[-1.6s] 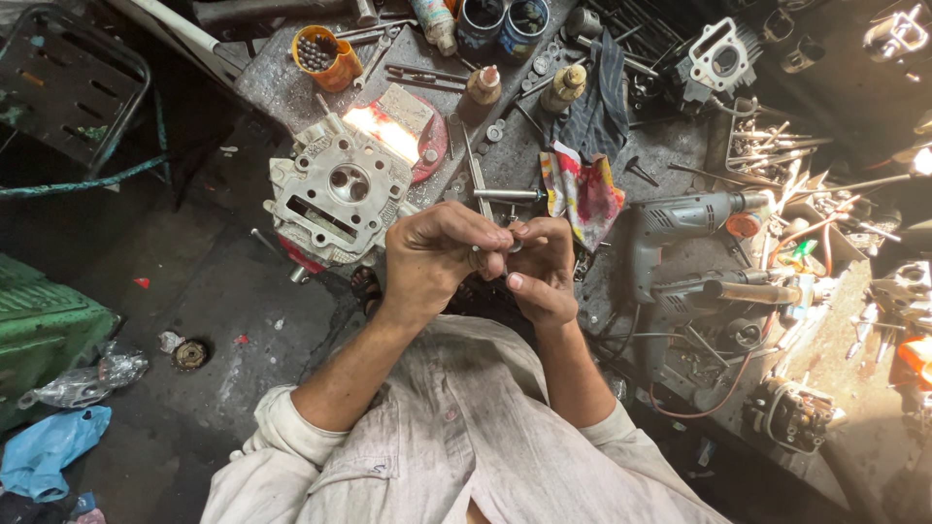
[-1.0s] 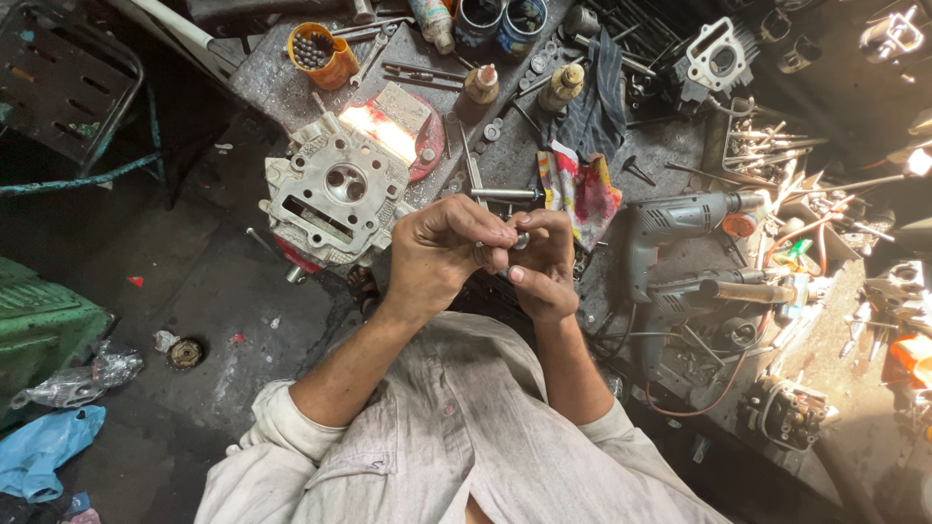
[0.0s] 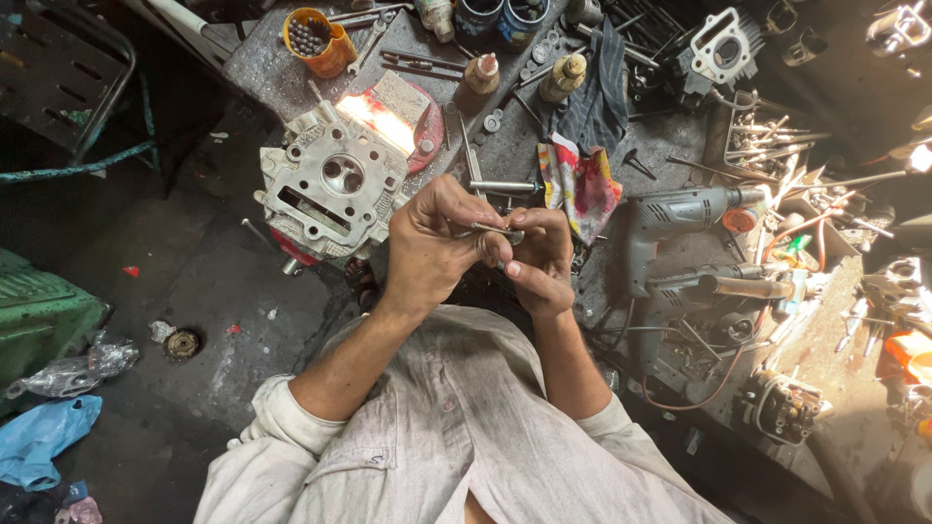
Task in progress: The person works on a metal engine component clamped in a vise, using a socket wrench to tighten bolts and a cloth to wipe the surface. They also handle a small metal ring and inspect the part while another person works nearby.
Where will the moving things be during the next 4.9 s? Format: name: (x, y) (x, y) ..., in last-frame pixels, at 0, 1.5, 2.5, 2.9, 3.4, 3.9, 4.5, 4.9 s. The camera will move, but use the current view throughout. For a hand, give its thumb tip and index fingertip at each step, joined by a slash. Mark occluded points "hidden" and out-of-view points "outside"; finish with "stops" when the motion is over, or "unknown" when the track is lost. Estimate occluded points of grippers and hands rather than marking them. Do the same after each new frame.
left hand: (500, 231)/(478, 223) (498, 228)/(484, 219) (493, 221)/(494, 218) (497, 226)/(494, 215) (500, 230)/(478, 210) (501, 228)/(473, 205) (489, 215)/(487, 212) (476, 212)/(471, 215)
right hand: (510, 270)/(522, 220) (514, 266)/(519, 222) (510, 267)/(508, 223) (511, 264)/(508, 227) (513, 260)/(514, 226) (512, 259)/(514, 223) (509, 260)/(508, 223) (499, 286)/(505, 203)

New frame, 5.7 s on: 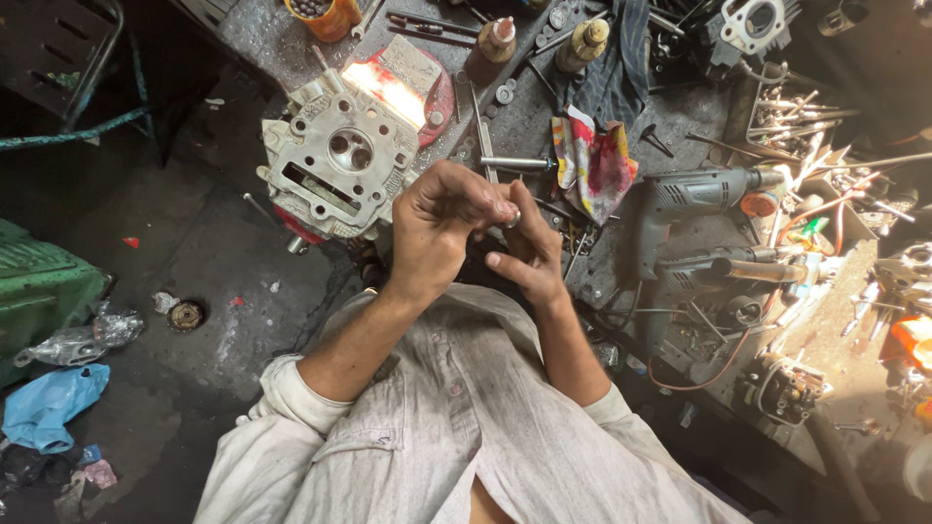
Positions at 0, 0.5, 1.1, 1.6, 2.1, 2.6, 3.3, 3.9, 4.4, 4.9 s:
small metal engine valve: (511, 215) (513, 216) (510, 214) (515, 212) (518, 217) (514, 216) (518, 218) (524, 227) (481, 220) (421, 242)
left hand: (491, 198)/(484, 201) (498, 207)/(493, 210) (502, 214)/(486, 201) (509, 218)/(485, 196) (504, 211)/(494, 196) (495, 208)/(491, 201) (510, 221)/(491, 203) (505, 216)/(502, 214) (479, 274)/(464, 272) (412, 284)/(411, 304)
right hand: (490, 261)/(513, 183) (510, 240)/(515, 199) (514, 234)/(524, 206) (513, 230)/(524, 198) (512, 244)/(519, 196) (508, 233)/(523, 195) (511, 222)/(525, 205) (512, 232)/(518, 213) (492, 241)/(506, 230) (426, 235)/(448, 204)

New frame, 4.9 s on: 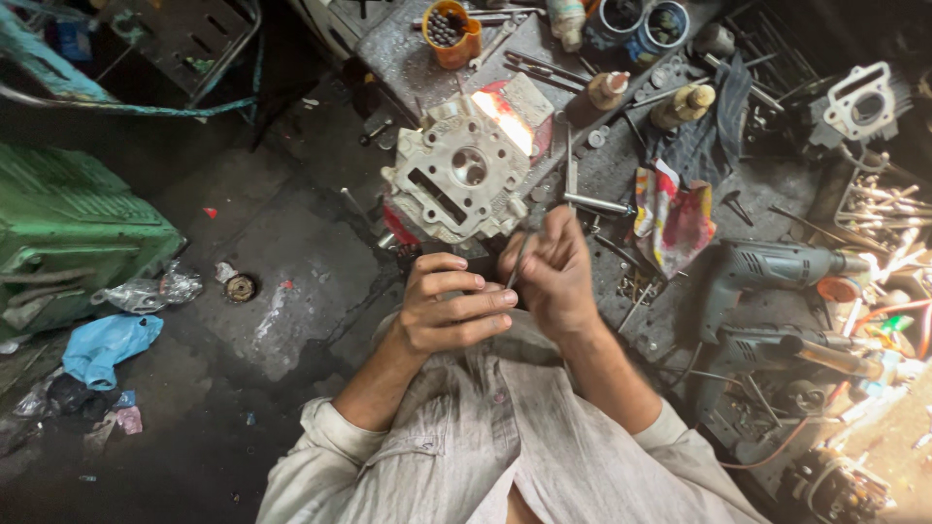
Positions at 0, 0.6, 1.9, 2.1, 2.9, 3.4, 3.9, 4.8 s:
small metal engine valve: (517, 265) (467, 161) (484, 171) (484, 174) (474, 166) hidden hidden hidden
left hand: (504, 302)/(504, 321) (432, 256)/(418, 257) (422, 156)/(430, 127) (423, 155)/(429, 127) (423, 156)/(424, 114) stops
right hand: (526, 260)/(547, 235) (474, 160)/(484, 148) (490, 200)/(487, 188) (486, 199)/(491, 194) (468, 179)/(473, 176) (464, 184)/(467, 177) (455, 188)/(468, 176) (453, 184)/(470, 175)

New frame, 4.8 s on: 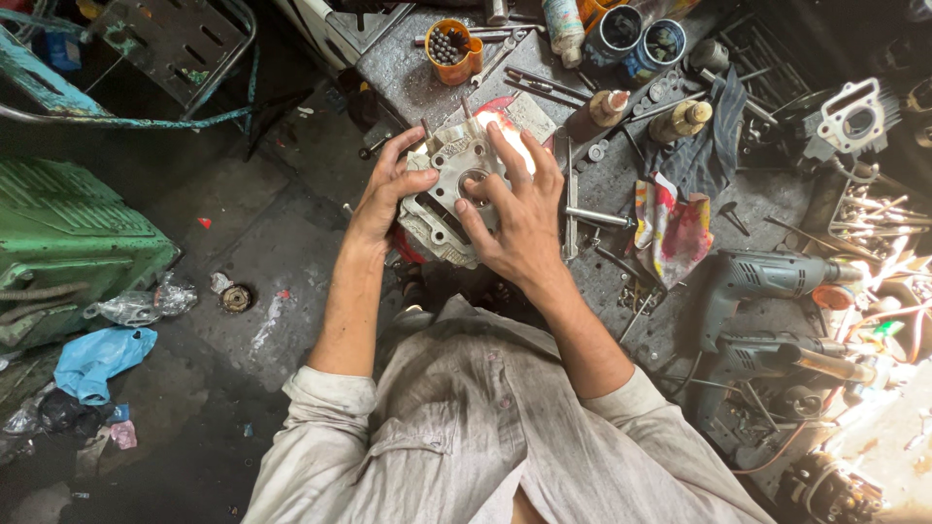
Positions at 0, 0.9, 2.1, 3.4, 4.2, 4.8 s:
right hand: (461, 207)/(478, 197) (463, 205)/(483, 198) (457, 211)/(476, 195) (462, 205)/(479, 199) (475, 201)/(461, 166) (600, 211)/(594, 196)

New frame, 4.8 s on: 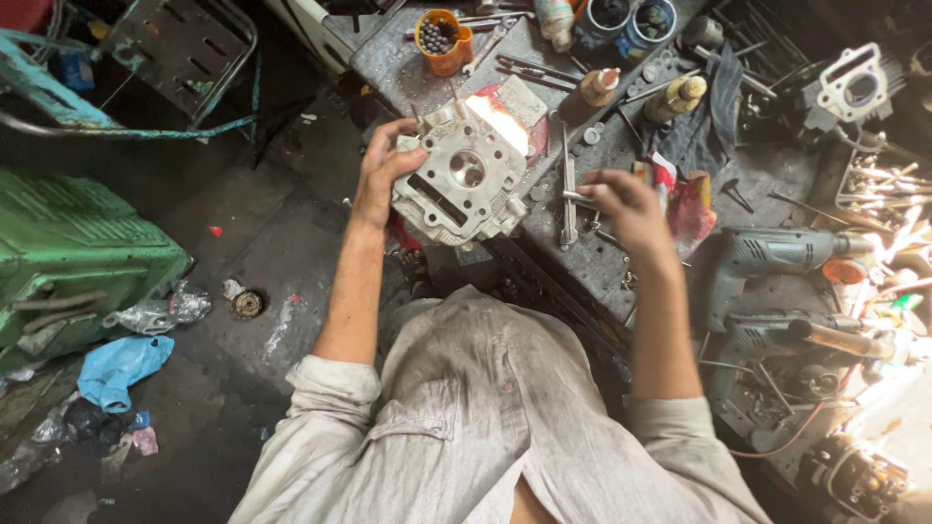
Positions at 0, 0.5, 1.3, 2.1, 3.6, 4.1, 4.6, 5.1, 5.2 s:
metal T-handle socket tool: (590, 198) (590, 198) hidden (697, 209) (558, 174) (501, 146) (489, 170) (469, 166) (464, 163)
left hand: (416, 154)/(417, 126) (413, 154)/(412, 124) (410, 156)/(403, 121) (405, 158)/(410, 130) (403, 173)/(393, 132) (415, 173)/(406, 132) (422, 166)/(417, 130) stops
right hand: (594, 188)/(588, 173) (562, 123)/(566, 115) (568, 160)/(584, 148) (685, 215)/(693, 198) (554, 222)/(561, 209) (555, 232)/(508, 181) (584, 235)/(515, 212) (570, 221)/(507, 210) (569, 221)/(505, 209)

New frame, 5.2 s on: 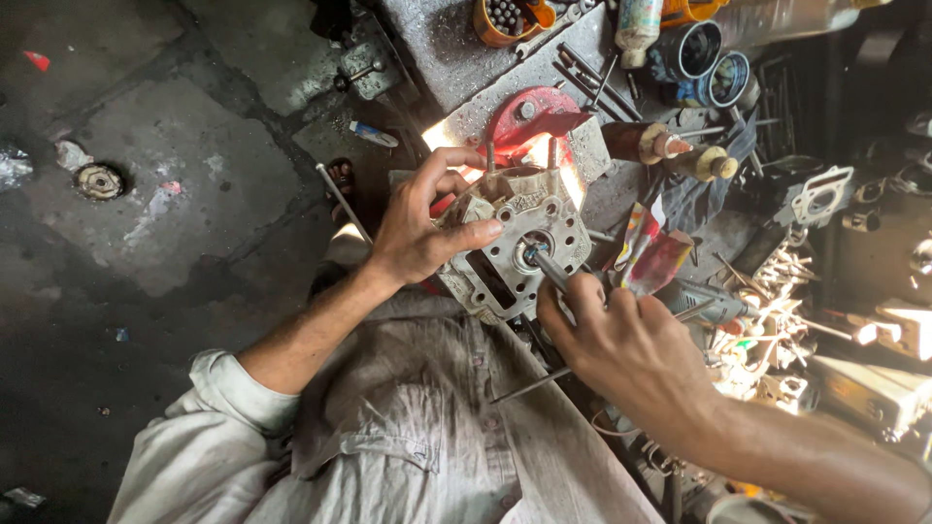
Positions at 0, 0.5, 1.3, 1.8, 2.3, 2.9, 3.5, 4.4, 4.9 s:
metal T-handle socket tool: (558, 277) (560, 276) (567, 280) (564, 317) (586, 301) (567, 299) (586, 301) (591, 293) (579, 292)
left hand: (493, 234)/(482, 160) (495, 233)/(477, 156) (567, 355)/(530, 373) (563, 317)/(568, 272) (733, 196)/(601, 191) (520, 409)/(506, 333) (726, 232)/(595, 234) (738, 248)/(696, 218) (573, 384)/(518, 398)
right hand: (618, 333)/(552, 291) (567, 298)/(557, 281) (601, 322)/(575, 265) (562, 342)/(575, 279) (695, 301)/(720, 237) (585, 344)/(572, 265) (700, 325)/(721, 254) (586, 287)/(567, 278) (651, 335)/(614, 315)

